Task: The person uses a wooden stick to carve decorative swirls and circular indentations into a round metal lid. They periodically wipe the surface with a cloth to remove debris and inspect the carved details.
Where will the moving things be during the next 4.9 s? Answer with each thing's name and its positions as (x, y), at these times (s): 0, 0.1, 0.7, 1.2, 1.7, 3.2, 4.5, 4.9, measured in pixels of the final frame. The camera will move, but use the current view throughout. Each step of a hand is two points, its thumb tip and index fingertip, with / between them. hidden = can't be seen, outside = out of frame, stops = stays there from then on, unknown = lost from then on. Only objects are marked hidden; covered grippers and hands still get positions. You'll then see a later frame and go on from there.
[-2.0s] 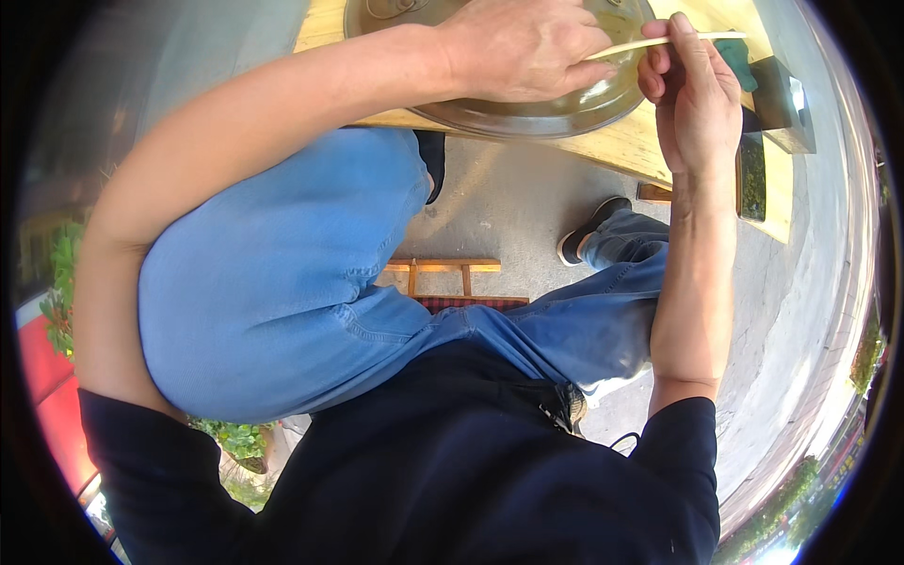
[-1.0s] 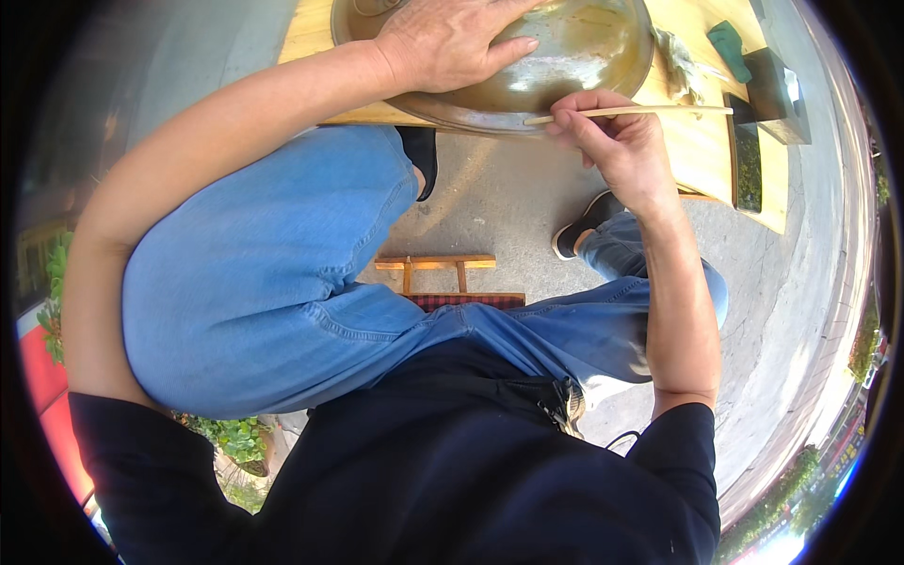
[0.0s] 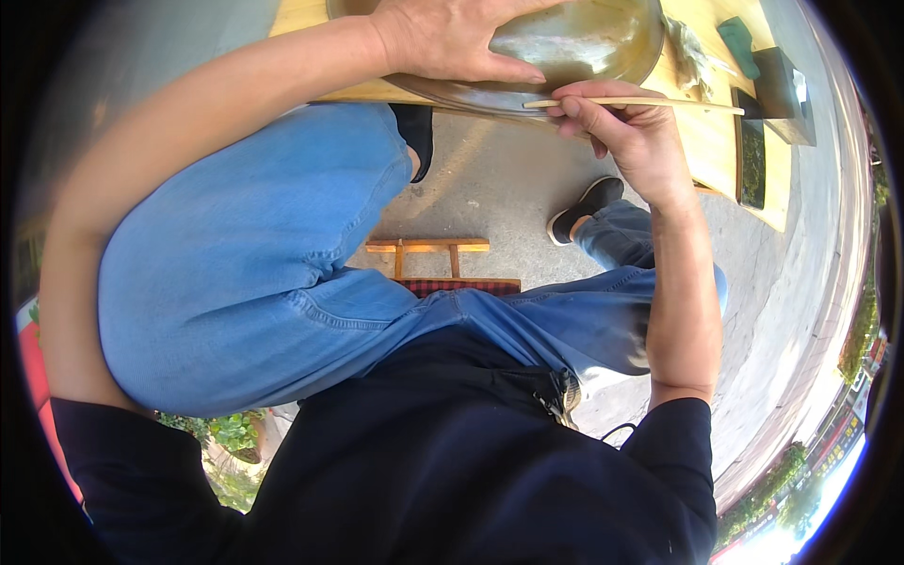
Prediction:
right hand: (568, 98)/(553, 95) (568, 98)/(554, 95) (560, 93)/(546, 90) (559, 93)/(546, 90) (562, 97)/(547, 94) (553, 100)/(539, 92) (549, 104)/(536, 95) (560, 103)/(546, 94)

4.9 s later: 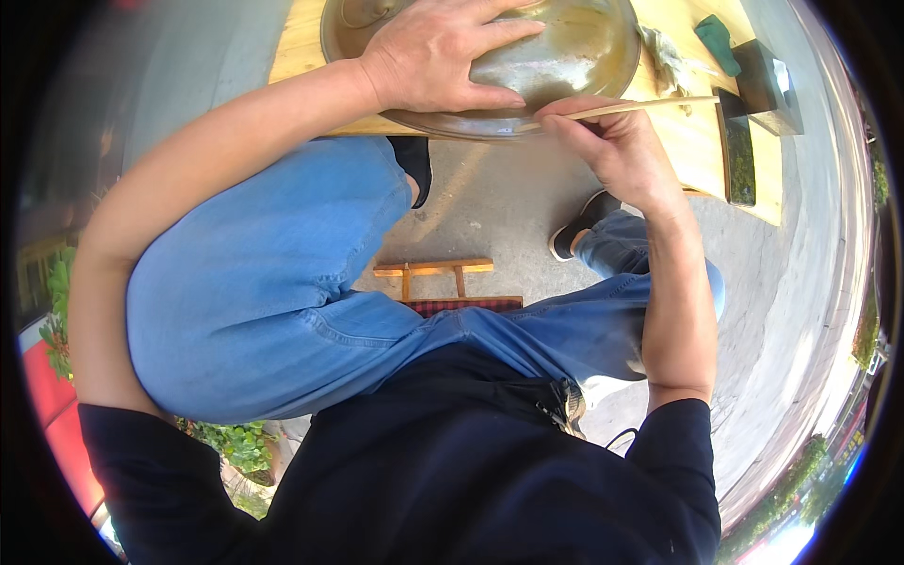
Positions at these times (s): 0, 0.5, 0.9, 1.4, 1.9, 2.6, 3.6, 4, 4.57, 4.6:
thin wooden stick: (620, 107) (605, 107) (617, 108) (636, 106) (627, 86) (749, 82) (491, 136) (491, 144) (554, 82) (582, 78)
crumpled whitish cloth: (667, 64) (667, 64) (667, 64) (667, 64) (667, 64) (667, 64) (486, 98) (479, 107) (525, 99) (545, 98)
left hand: (508, 100)/(535, 22) (508, 101)/(538, 25) (507, 101)/(532, 25) (512, 100)/(538, 25) (518, 88)/(540, 55) (530, 94)/(544, 84) (495, 36)/(504, 6) (498, 36)/(507, 12) (501, 37)/(517, 10) (502, 37)/(515, 10)
right hand: (542, 124)/(529, 117) (534, 124)/(519, 118) (545, 124)/(528, 116) (558, 127)/(546, 130) (592, 79)/(574, 90) (698, 73)/(680, 66) (512, 142)/(523, 141) (506, 143)/(516, 139) (546, 131)/(557, 123) (561, 130)/(572, 123)

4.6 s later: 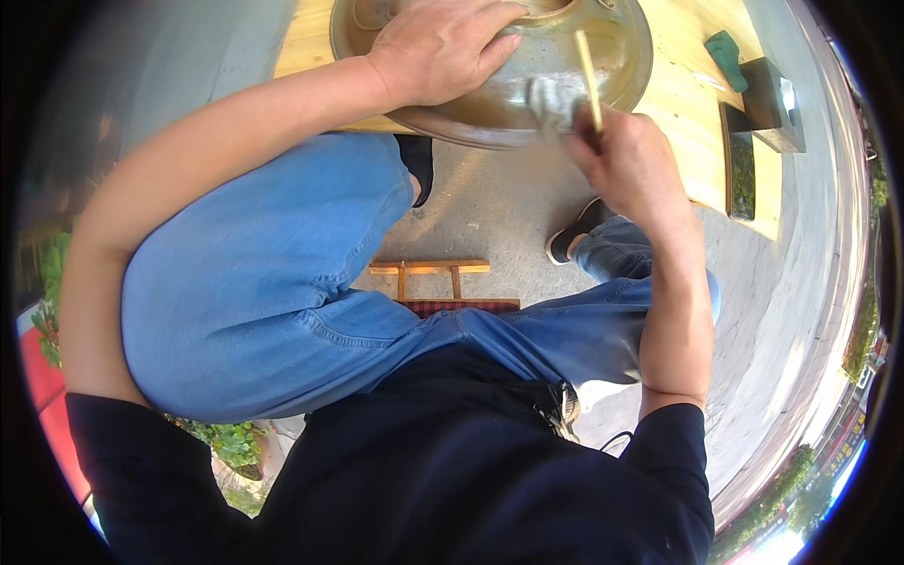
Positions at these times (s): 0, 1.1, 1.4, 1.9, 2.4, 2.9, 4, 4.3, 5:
thin wooden stick: (590, 85) (727, 139) (726, 135) (647, 138) (639, 134) (648, 133) stops
crumpled whitish cloth: (552, 103) (619, 96) (631, 86) stops
right hand: (567, 136)/(577, 129) (700, 84)/(640, 58) (713, 85)/(636, 87) (576, 131)/(564, 134) (562, 129)/(552, 131) (569, 129)/(557, 131) stops

